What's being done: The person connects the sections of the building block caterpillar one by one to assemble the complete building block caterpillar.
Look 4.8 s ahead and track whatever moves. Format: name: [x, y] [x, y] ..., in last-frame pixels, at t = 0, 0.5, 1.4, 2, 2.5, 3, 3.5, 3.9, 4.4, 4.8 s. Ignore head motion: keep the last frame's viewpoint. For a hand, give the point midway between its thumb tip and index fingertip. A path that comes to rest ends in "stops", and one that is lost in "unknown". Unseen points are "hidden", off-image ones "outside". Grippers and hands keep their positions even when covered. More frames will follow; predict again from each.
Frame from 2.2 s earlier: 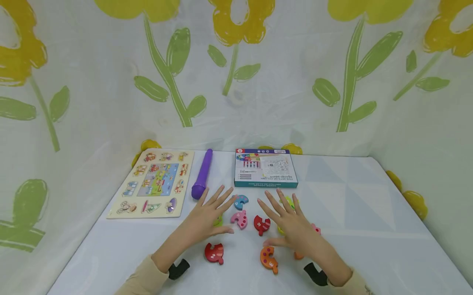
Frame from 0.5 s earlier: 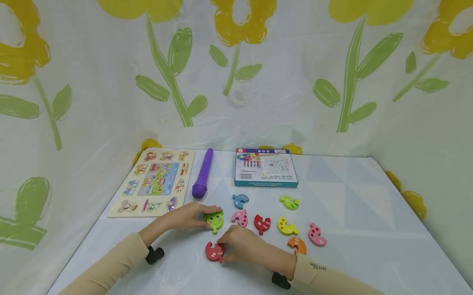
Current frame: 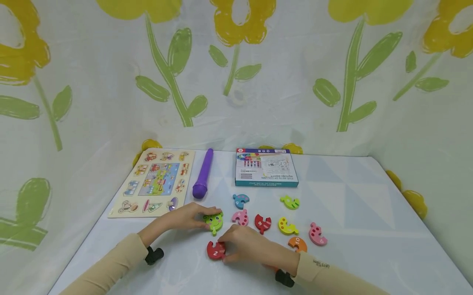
red number 2 block: [216, 251] [217, 238] stops
right hand: [219, 254] [219, 242] [220, 241] [220, 244] [224, 242] [232, 239] [238, 237] [245, 234] [258, 244] [265, 257]

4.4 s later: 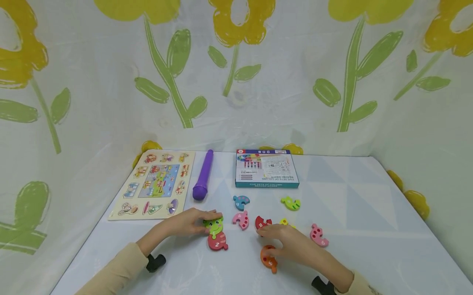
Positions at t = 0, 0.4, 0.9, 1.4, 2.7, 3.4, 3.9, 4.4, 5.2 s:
orange dotted block: [268, 258] [268, 258] [265, 256] [266, 256] [265, 258] [266, 258] [266, 254] [261, 253] [245, 243]
right hand: [258, 246] [266, 259] [265, 257] [269, 261] [266, 260] [263, 260] [263, 257] [258, 257] [241, 247]

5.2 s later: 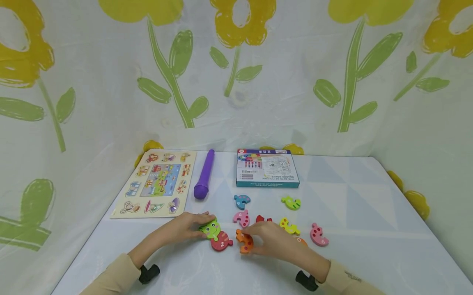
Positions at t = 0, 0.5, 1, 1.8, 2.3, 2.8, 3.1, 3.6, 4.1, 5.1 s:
orange dotted block: [245, 242] [238, 238] [234, 238] [233, 241] [233, 242] [233, 243] [233, 243] [233, 245] stops
right hand: [242, 246] [235, 243] [231, 244] [232, 245] [235, 242] [245, 231] [247, 227] [245, 222] [242, 222] [241, 226]

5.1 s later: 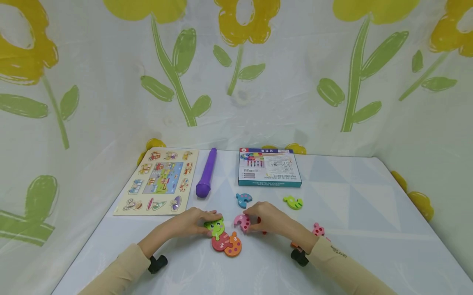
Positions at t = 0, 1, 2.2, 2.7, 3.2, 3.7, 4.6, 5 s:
light pink dotted block: [242, 222] [236, 232] stops
right hand: [243, 224] [237, 233] [242, 232] [255, 225] [273, 217] [291, 215] [293, 208] [288, 202]

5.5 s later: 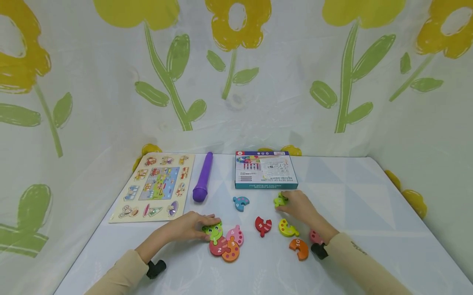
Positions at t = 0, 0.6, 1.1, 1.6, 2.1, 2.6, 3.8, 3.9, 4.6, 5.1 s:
lime green striped block: [281, 201] [281, 201] [282, 200] [278, 204] [270, 211] [261, 221] [247, 230] stops
right hand: [277, 199] [277, 198] [280, 202] [276, 206] [268, 214] [260, 223] [244, 232] stops

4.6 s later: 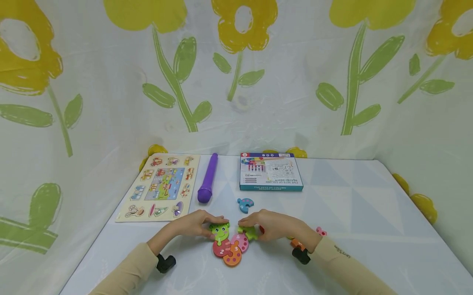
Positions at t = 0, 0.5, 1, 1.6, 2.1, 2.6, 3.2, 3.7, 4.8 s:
right hand: [245, 235] [245, 235] [251, 231] [255, 223] [251, 215] [247, 210] [248, 211] [251, 215] [243, 212]

